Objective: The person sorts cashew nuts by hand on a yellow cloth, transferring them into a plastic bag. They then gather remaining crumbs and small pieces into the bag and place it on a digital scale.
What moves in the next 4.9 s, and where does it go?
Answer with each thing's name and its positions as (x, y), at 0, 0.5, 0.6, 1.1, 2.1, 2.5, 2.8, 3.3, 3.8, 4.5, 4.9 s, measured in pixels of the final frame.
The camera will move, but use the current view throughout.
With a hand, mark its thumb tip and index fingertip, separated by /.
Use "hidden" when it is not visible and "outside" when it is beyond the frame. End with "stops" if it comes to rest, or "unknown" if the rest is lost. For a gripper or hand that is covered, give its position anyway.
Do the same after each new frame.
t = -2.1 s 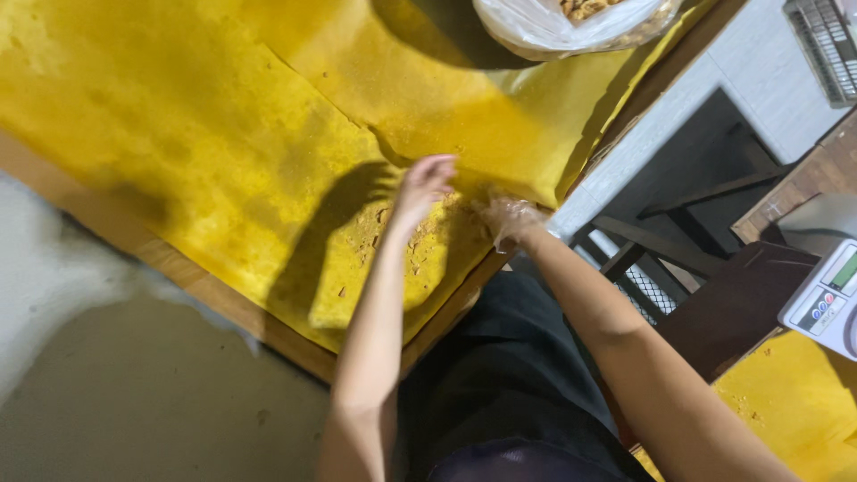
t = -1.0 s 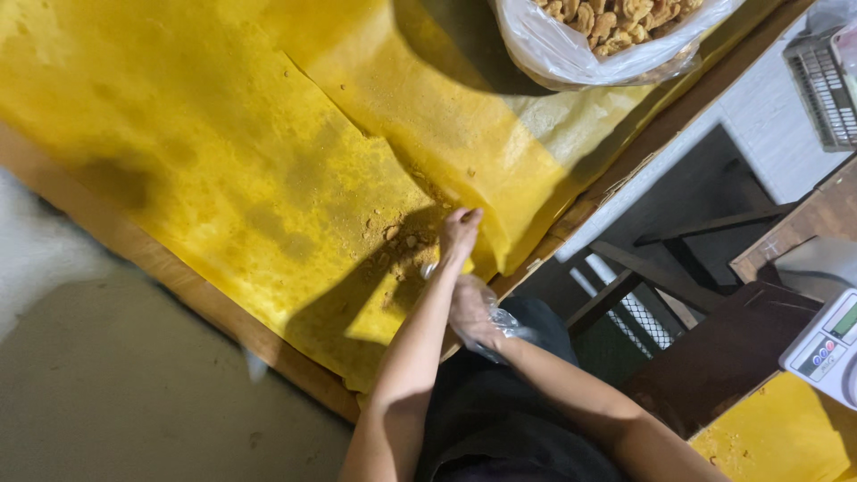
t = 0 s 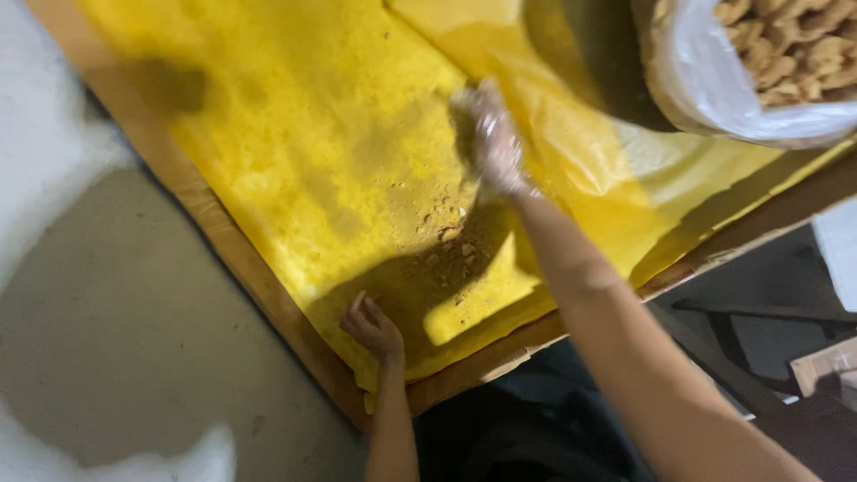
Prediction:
large clear plastic bag of cashews: (763, 60) (763, 60) (763, 60) (763, 60) (818, 12) (797, 4) outside (800, 7) (852, 3) stops
yellow liner sheet: (576, 120) (591, 135) (588, 134) (520, 85) stops
pile of cashew crumbs: (449, 241) (449, 241) (449, 241) (449, 241) (449, 241) (449, 241) (449, 241) (449, 241) (449, 241) (442, 243) (460, 272)
left hand: (367, 299)/(358, 292) (400, 289)/(391, 275) (416, 300)/(404, 295) (393, 280)/(387, 276) (445, 231)/(423, 212) (413, 243)/(398, 230) (411, 228)/(398, 215) (411, 217)/(401, 199) (395, 233)/(386, 220) (392, 249)/(393, 248) (477, 242)/(436, 210)
right hand: (470, 115)/(454, 102) (503, 176)/(485, 167) (500, 184)/(494, 168) (458, 310)/(456, 293) outside outside outside outside (502, 164)/(500, 123) (490, 253)/(467, 224) (634, 278)/(661, 238)

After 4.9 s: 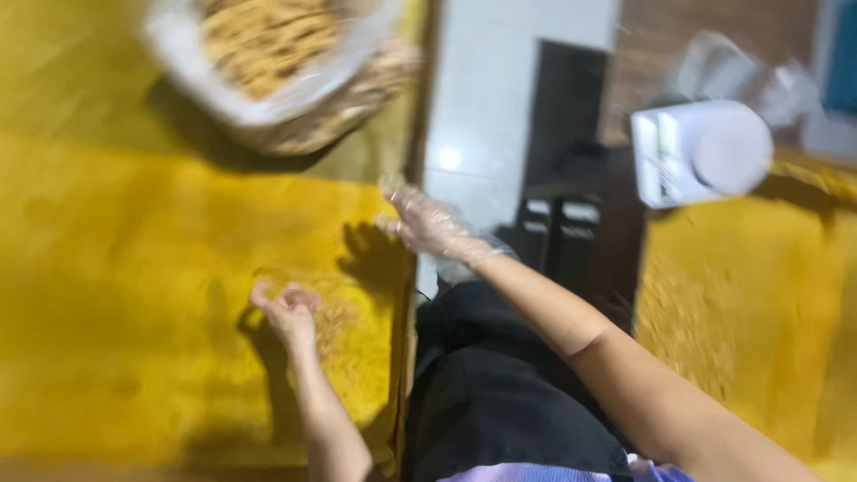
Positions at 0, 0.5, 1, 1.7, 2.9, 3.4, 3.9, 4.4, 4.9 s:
small clear plastic bag of crumbs: (783, 94) (783, 94) (752, 193) outside (341, 264) (274, 296) (228, 285) stops
pile of cashew crumbs: (332, 319) (332, 319) (332, 319) (332, 319) (332, 319) (332, 319) (332, 319) (314, 301) (328, 314)
left hand: (311, 279)/(273, 278) (635, 192)/(622, 151) (840, 177)/(836, 170) outside (296, 299)/(294, 292) (204, 362)/(207, 341) (197, 316)/(187, 325) (234, 328)/(199, 319) (235, 328)/(202, 321)
right hand: (389, 225)/(389, 186) (842, 198)/(855, 195) (760, 187)/(779, 190) outside (369, 186)/(359, 199) (276, 202)/(278, 214) (216, 144)/(216, 121) (336, 301)/(302, 279) (344, 322)/(321, 343)

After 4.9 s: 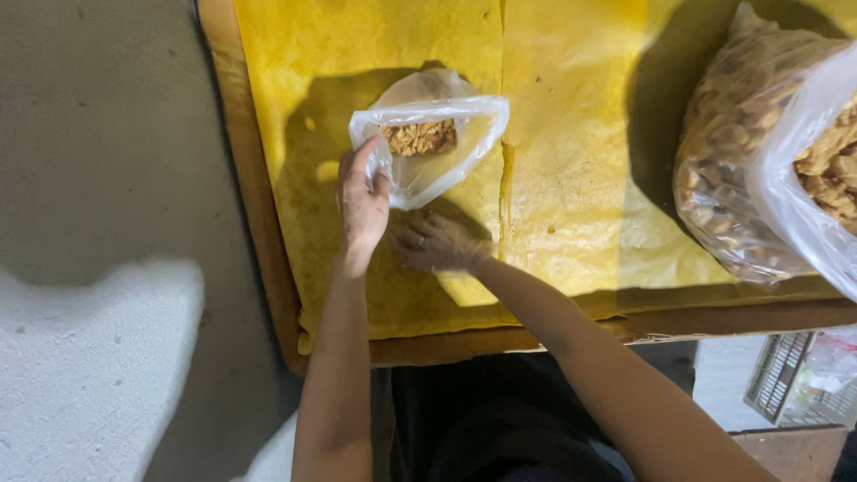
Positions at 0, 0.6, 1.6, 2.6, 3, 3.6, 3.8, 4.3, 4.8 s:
pile of cashew crumbs: (422, 244) (446, 259) (447, 260) (423, 254) (421, 252) (393, 242) (393, 242) (395, 245) (402, 237)
left hand: (380, 173)/(375, 137) (388, 184)/(383, 129) (365, 214)/(350, 186) (325, 320)/(320, 307) (334, 316)/(330, 305) stops
right hand: (421, 264)/(389, 252) (407, 173)/(399, 150) (459, 260)/(449, 233) (354, 328)/(335, 307) (435, 282)/(423, 246) (339, 203)/(325, 171) (348, 197)/(335, 187) (379, 258)/(374, 215) (388, 254)/(380, 231)

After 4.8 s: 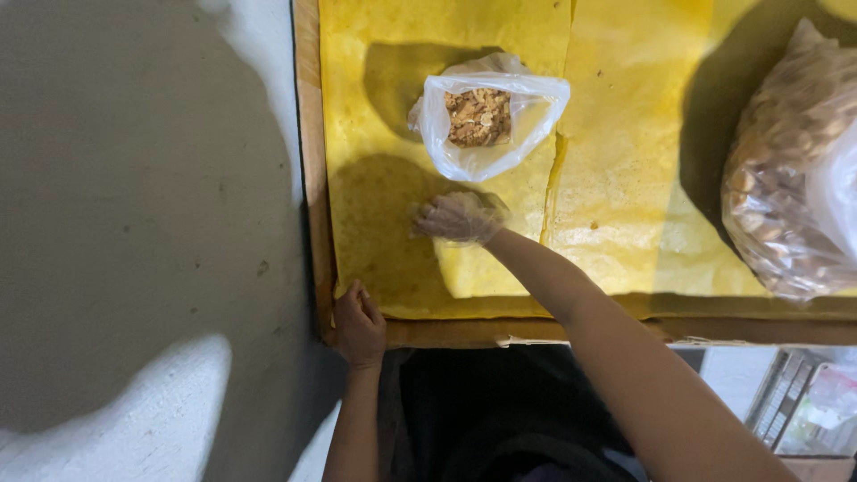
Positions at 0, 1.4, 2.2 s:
small clear plastic bag of crumbs: (482, 116) (470, 114) (392, 235)
left hand: (367, 292)/(357, 281) (428, 158)/(399, 126) (391, 270)/(358, 249)
right hand: (420, 236)/(413, 213) (482, 72)/(473, 74) (495, 243)/(472, 224)

